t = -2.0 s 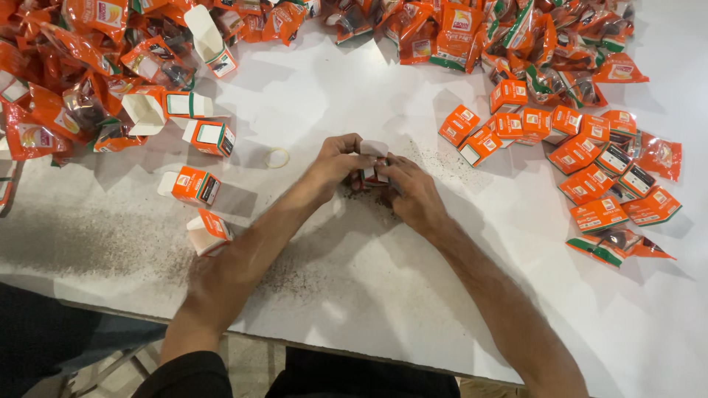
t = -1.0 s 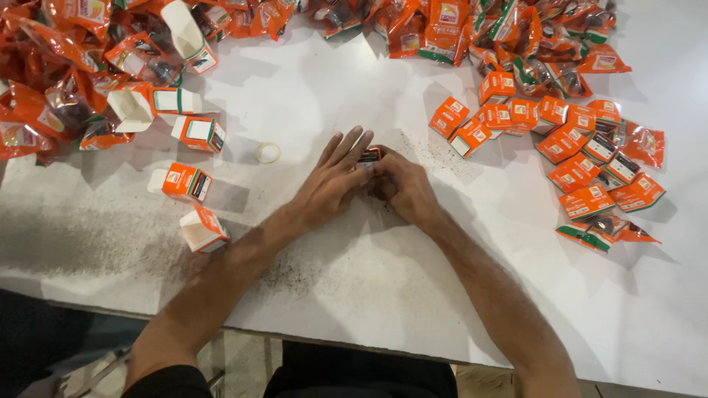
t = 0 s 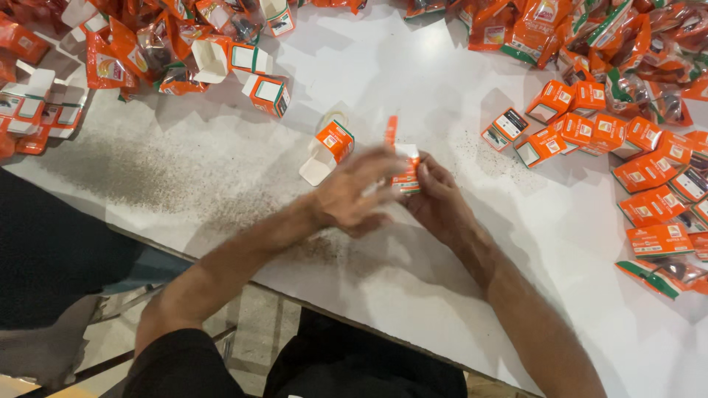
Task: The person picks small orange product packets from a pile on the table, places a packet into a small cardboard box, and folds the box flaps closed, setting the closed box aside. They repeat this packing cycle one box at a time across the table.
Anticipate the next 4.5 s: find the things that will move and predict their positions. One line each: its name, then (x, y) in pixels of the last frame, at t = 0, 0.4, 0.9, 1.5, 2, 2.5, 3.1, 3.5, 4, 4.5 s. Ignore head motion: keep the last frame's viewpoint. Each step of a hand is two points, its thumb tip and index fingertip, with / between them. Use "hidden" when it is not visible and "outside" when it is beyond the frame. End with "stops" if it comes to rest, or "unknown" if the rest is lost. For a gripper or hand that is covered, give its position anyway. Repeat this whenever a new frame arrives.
small orange cardboard box: (405, 171) (414, 135) (441, 158) (400, 171) (410, 173) (403, 183) (414, 189) (413, 181) (390, 187) (387, 189)
small orange cardboard box: (268, 95) (270, 91) (253, 87) stops
small orange cardboard box: (250, 59) (268, 46) (427, 59) stops
orange and green plastic packet: hidden hidden (370, 75) (367, 86) (387, 155) (395, 178) (411, 177) (404, 167) (388, 174) hidden
left hand: (385, 215)/(389, 188) (203, 10)/(177, 1) (327, 64)/(328, 45) (339, 104)/(372, 75) (375, 161)/(379, 151) (391, 197)/(392, 176) (409, 184)/(407, 173) (409, 170)/(403, 163) (389, 183)/(388, 173) (387, 175)/(389, 171)
right hand: (421, 170)/(402, 157) (435, 139)/(416, 128) (437, 170)/(447, 146) (387, 180)/(414, 153) (395, 191)/(403, 163) (397, 202)/(402, 165) (408, 205)/(414, 169) (406, 198)/(415, 163) (401, 208)/(400, 172) (393, 206)/(395, 185)

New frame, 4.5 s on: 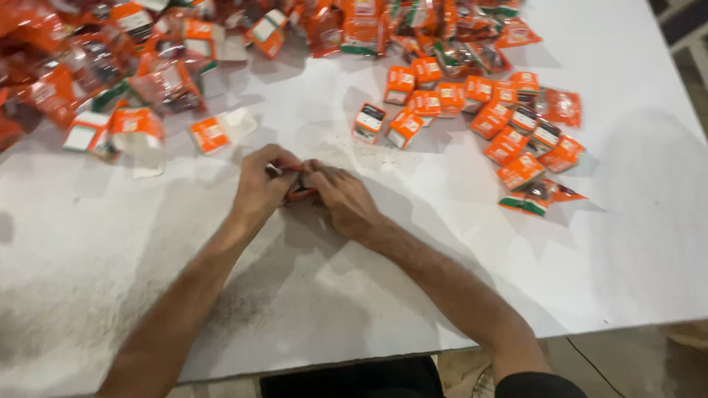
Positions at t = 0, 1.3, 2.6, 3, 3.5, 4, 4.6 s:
small orange cardboard box: (301, 184) (366, 119) (345, 144) stops
small orange cardboard box: (212, 134) (212, 134) (261, 194) (269, 199) (270, 200) (262, 200) (264, 201)
orange and green plastic packet: (171, 86) (171, 86) (210, 163) (257, 202) (263, 198) (263, 199) hidden
left hand: (297, 170)/(297, 165) (233, 167)/(191, 133) (223, 173)/(210, 149) (265, 209)/(261, 184) (263, 192)/(261, 182) (267, 186)/(269, 177) (260, 192)/(266, 178)
right hand: (317, 200)/(308, 176) (358, 130)/(373, 98) (269, 214)/(269, 181) (279, 215)/(272, 185) (276, 211)/(274, 190) (281, 209)/(272, 182) (288, 211)/(274, 185)

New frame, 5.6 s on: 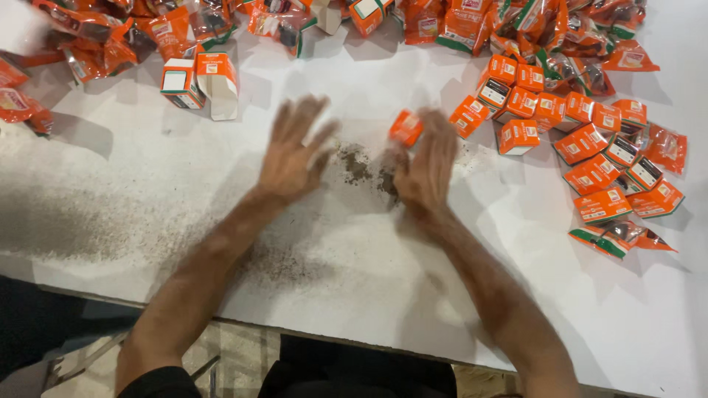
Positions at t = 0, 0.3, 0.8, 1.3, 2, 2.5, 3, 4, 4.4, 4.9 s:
small orange cardboard box: (217, 78) (218, 69) (389, 131) (365, 142) (360, 155) (353, 153) (352, 148) (361, 153) (354, 143) (466, 121)
small orange cardboard box: (406, 128) (430, 104) (430, 104) (430, 104) (430, 104) (430, 104) (430, 104) (430, 104) (430, 104) hidden
orange and green plastic packet: (281, 24) (281, 24) (281, 24) (309, 94) (354, 150) (352, 150) (351, 146) hidden hidden hidden
bunch of closed orange boxes: (577, 139) (577, 139) (577, 139) (577, 139) (577, 139) (577, 139) (577, 139) (577, 139) (577, 139) (576, 159)
left hand: (331, 147)/(338, 120) (234, 91)/(237, 75) (317, 77)/(327, 52) (316, 109)/(314, 86) (354, 158)/(357, 135) (354, 141)/(353, 139) (334, 133)/(345, 136) (349, 166)/(353, 156) (338, 164)/(341, 142) (319, 154)/(315, 129)
right hand: (399, 153)/(416, 112) (382, 157)/(387, 118) (377, 158)/(399, 117) (368, 158)/(381, 122) (364, 168)/(364, 132) (371, 175)/(371, 128) (375, 175)/(357, 139) (371, 179)/(371, 136) (357, 154)/(360, 118) (453, 135)/(482, 100)

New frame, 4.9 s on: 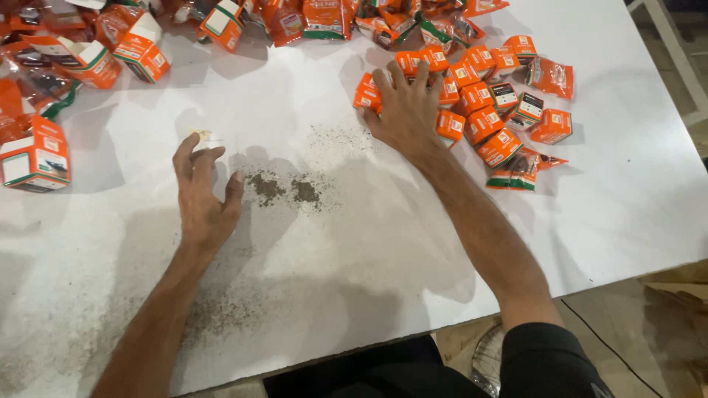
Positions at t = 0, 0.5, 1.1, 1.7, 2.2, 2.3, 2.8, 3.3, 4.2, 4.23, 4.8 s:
small orange cardboard box: (371, 95) (459, 91) hidden hidden hidden hidden hidden hidden hidden hidden hidden
bunch of closed orange boxes: (476, 99) (533, 90) stops
left hand: (237, 176)/(222, 152) (244, 168)/(229, 143) (185, 120)/(105, 93) (192, 117)/(129, 86) (204, 120)/(140, 83) (202, 120)/(139, 82) (203, 122)/(139, 83) (202, 121)/(136, 82) (157, 101)/(85, 91) (156, 101)/(87, 91) (131, 107)/(88, 95)
right hand: (365, 113)/(379, 71) (435, 103)/(461, 55) outside outside outside outside outside outside (214, 54)/(164, 7) (211, 44)/outside (120, 31)/outside

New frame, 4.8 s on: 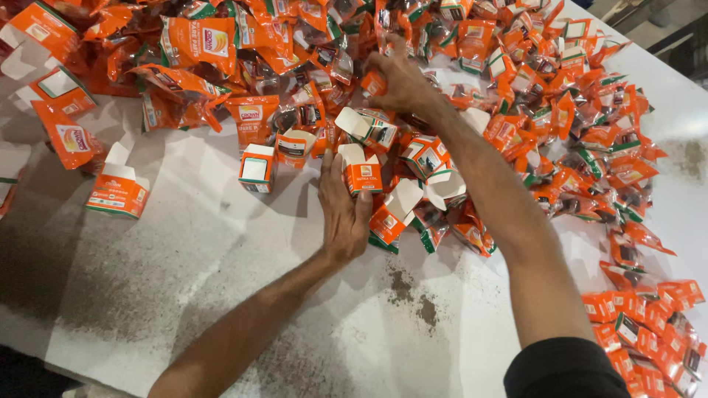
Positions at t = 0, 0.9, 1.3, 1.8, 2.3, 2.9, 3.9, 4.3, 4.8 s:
orange and green plastic packet: (401, 180) (401, 180) (381, 247) (360, 269) (411, 338) (400, 322) hidden hidden hidden
small orange cardboard box: hidden (439, 319) (420, 315) (414, 326) (416, 341) (401, 329) (407, 340) (411, 338) (545, 307)
small orange cardboard box: hidden hidden hidden hidden (362, 307) (362, 307) (362, 307) (362, 307) (416, 360)
small orange cardboard box: hidden (294, 316) (320, 265) stops
left hand: (364, 192)/(336, 157) (350, 320)/(350, 292) (387, 273)/(397, 246) (368, 305)/(380, 282) (416, 370)/(431, 357) (417, 335)/(406, 317) (417, 367)/(428, 359) (395, 364)/(408, 363) (396, 363)/(425, 341)
right hand: (367, 106)/(368, 70) (409, 331)/(447, 332) (414, 349)/(473, 312) (413, 360)/(427, 331) (410, 368)/(426, 337) (414, 364)/(437, 326) (409, 363)/(432, 344) (414, 368)/(421, 367) (406, 377)/(443, 347)

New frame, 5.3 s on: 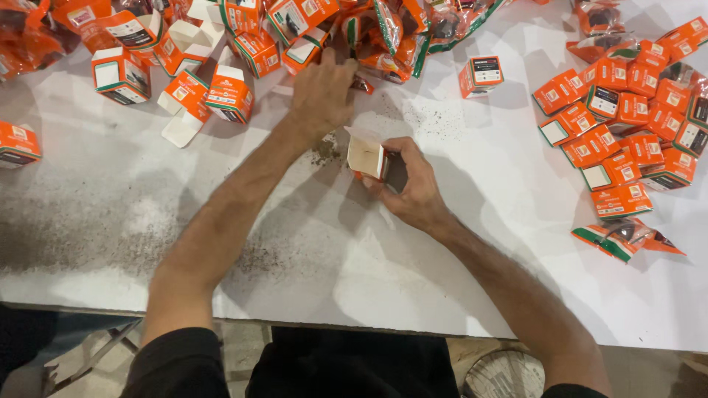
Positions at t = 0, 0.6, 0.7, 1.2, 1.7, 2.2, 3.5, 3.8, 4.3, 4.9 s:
small orange cardboard box: (370, 159) (377, 170) (372, 169) (355, 161) (357, 164) (361, 166) (462, 87) stops
orange and green plastic packet: (352, 80) (366, 165) (363, 164) (353, 159) hidden hidden hidden hidden hidden hidden
small orange cardboard box: (229, 94) (229, 94) (229, 94) (229, 94) (229, 94) (229, 94) (390, 140) (383, 144) (373, 152) (358, 152)
orange and green plastic packet: (384, 64) (384, 64) (384, 64) (384, 64) (384, 64) (384, 64) (384, 64) (396, 56) (330, 116) (350, 148)
left hand: (349, 96)/(349, 71) (365, 179)/(365, 159) (364, 170)/(358, 158) (355, 147)/(351, 148) (360, 157)/(356, 153) (358, 175)/(361, 163) (359, 148)/(370, 132) (388, 73)/(396, 46) (333, 134)/(326, 115) (357, 178)/(364, 158)
right hand: (367, 180)/(381, 149) (366, 189)/(372, 151) (371, 188)/(372, 148) (372, 187)/(367, 149) (371, 188)/(368, 162) (372, 189)/(383, 160) (382, 151)/(392, 120) (370, 162)/(386, 127) (358, 172)/(372, 137) (368, 181)/(366, 138)

